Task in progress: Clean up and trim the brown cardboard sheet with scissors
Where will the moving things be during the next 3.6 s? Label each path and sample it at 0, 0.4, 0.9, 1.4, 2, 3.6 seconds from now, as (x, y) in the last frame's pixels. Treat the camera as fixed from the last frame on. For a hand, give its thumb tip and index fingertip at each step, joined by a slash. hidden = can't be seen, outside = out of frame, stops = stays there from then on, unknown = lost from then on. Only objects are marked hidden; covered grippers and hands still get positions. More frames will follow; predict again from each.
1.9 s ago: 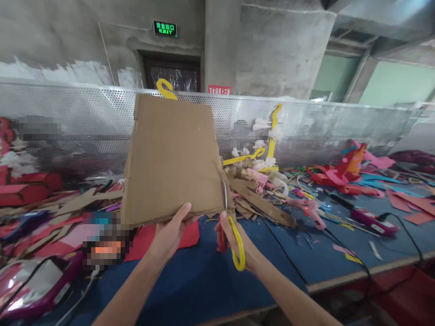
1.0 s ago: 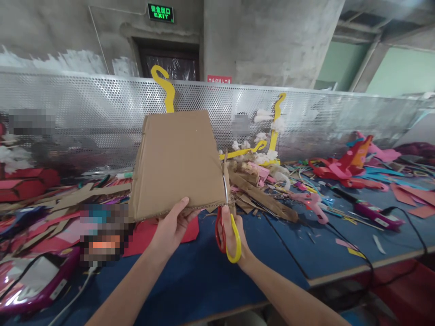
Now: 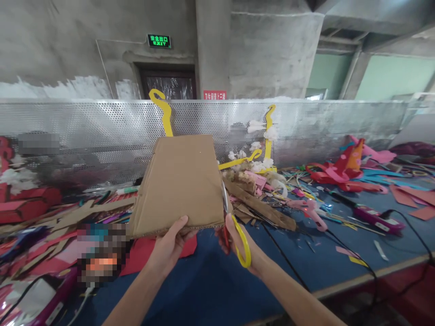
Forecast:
brown cardboard sheet: (180, 185) (184, 188) (184, 186) (180, 179) (164, 174) (180, 186)
scissors with yellow and red handles: (230, 219) (229, 222) (228, 226) (229, 224) (247, 243) (228, 213)
left hand: (190, 217)/(183, 211) (193, 219)/(188, 216) (188, 218)/(185, 216) (191, 215)/(183, 208) (180, 212)/(173, 205) (189, 217)/(183, 210)
right hand: (226, 216)/(217, 233) (233, 211)/(218, 234) (239, 208)/(218, 237) (231, 214)/(219, 235) (247, 227)/(237, 259) (224, 213)/(219, 226)

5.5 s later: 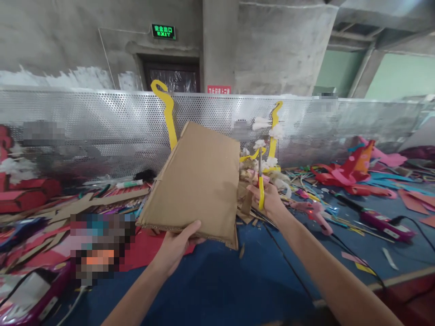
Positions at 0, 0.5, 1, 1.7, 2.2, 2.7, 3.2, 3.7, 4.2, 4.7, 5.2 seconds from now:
brown cardboard sheet: (197, 185) (186, 180) (179, 179) (191, 187) (191, 193) (190, 192) (195, 193) (196, 193) (201, 194) stops
scissors with yellow and red handles: (260, 179) (254, 183) (250, 193) (241, 215) (236, 211) (236, 215) (242, 209) (245, 209) (250, 204) (257, 199) (261, 214)
left hand: (201, 221)/(199, 217) (191, 217)/(186, 210) (181, 212)/(175, 210) (193, 221)/(190, 215) (194, 224)/(190, 219) (193, 223)/(191, 216) (197, 226)/(193, 220) (199, 227)/(195, 219) (203, 229)/(200, 220) (206, 231)/(204, 226) (195, 228)/(193, 226)

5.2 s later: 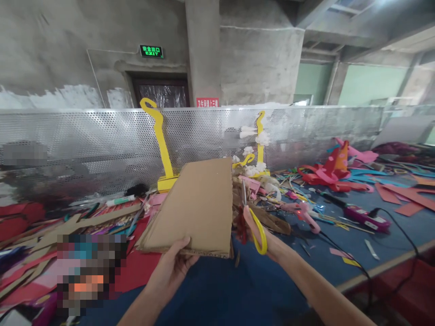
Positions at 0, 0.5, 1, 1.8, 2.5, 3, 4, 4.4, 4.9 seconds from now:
brown cardboard sheet: (194, 207) (186, 205) (188, 201) (205, 197) (213, 251) (206, 248) (186, 209) (178, 186) (176, 196)
scissors with yellow and red handles: (251, 219) (257, 236) (256, 234) (267, 219) (289, 224) (276, 237) (245, 221) (236, 194) (227, 204)
left hand: (188, 240)/(187, 238) (189, 243)/(188, 238) (199, 254)/(198, 234) (161, 217)/(148, 194) (168, 249)/(173, 240) (155, 262)/(172, 254) (185, 248)/(179, 235) (177, 221)/(172, 215) (173, 224)/(167, 215)

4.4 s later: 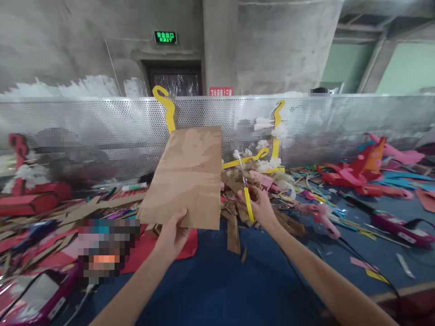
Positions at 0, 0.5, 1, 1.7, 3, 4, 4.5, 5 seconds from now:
brown cardboard sheet: (187, 177) (184, 187) (189, 192) (185, 183) (181, 185) (188, 189) stops
scissors with yellow and red handles: (246, 189) (236, 199) (236, 200) (227, 212) hidden (230, 212) (236, 210) (233, 212)
left hand: (184, 211)/(180, 205) (180, 214)/(175, 204) (189, 217)/(184, 210) (183, 210)/(180, 206) (183, 212)/(177, 202) (189, 215)/(185, 207) (190, 216)/(186, 206) (194, 216)/(190, 210)
right hand: (238, 195)/(243, 197) (228, 206)/(233, 203) (233, 203)/(230, 208) (227, 222)/(217, 230) unknown

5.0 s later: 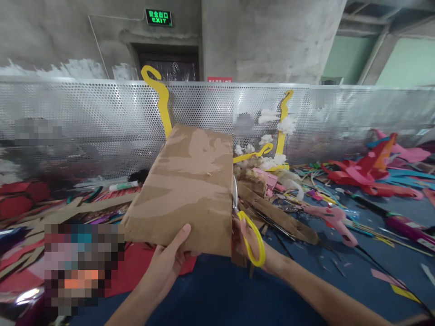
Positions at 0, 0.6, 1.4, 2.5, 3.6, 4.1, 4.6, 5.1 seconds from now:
brown cardboard sheet: (187, 191) (186, 197) (187, 195) (192, 201) (196, 205) (198, 208) (199, 210) (190, 203)
scissors with yellow and red handles: (240, 220) (237, 216) hidden (245, 217) (251, 214) (253, 214) hidden hidden
left hand: (194, 227)/(189, 217) (197, 233)/(189, 221) (197, 232)/(187, 219) (209, 242)/(191, 224) (211, 245)/(194, 228) (216, 246)/(199, 229) (213, 244)/(196, 227) (204, 236)/(191, 224)

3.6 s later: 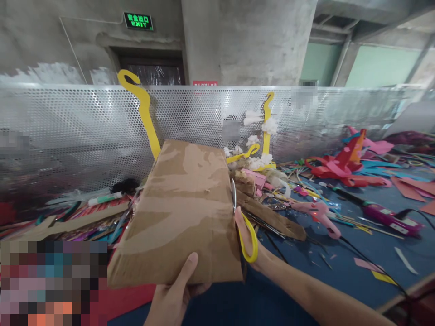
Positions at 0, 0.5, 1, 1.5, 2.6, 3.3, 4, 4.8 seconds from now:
brown cardboard sheet: (184, 213) (185, 216) (187, 218) (176, 212) (179, 209) (171, 206) (174, 210) (184, 209)
scissors with yellow and red handles: (239, 217) (242, 217) hidden hidden (244, 199) (244, 194) (238, 202) (229, 219)
left hand: (199, 255)/(182, 238) (204, 256)/(187, 238) (201, 254)/(185, 237) (191, 247)/(179, 234) (186, 244)/(179, 234) (176, 240)/(170, 228) (181, 237)/(177, 234) (195, 217)/(193, 205)

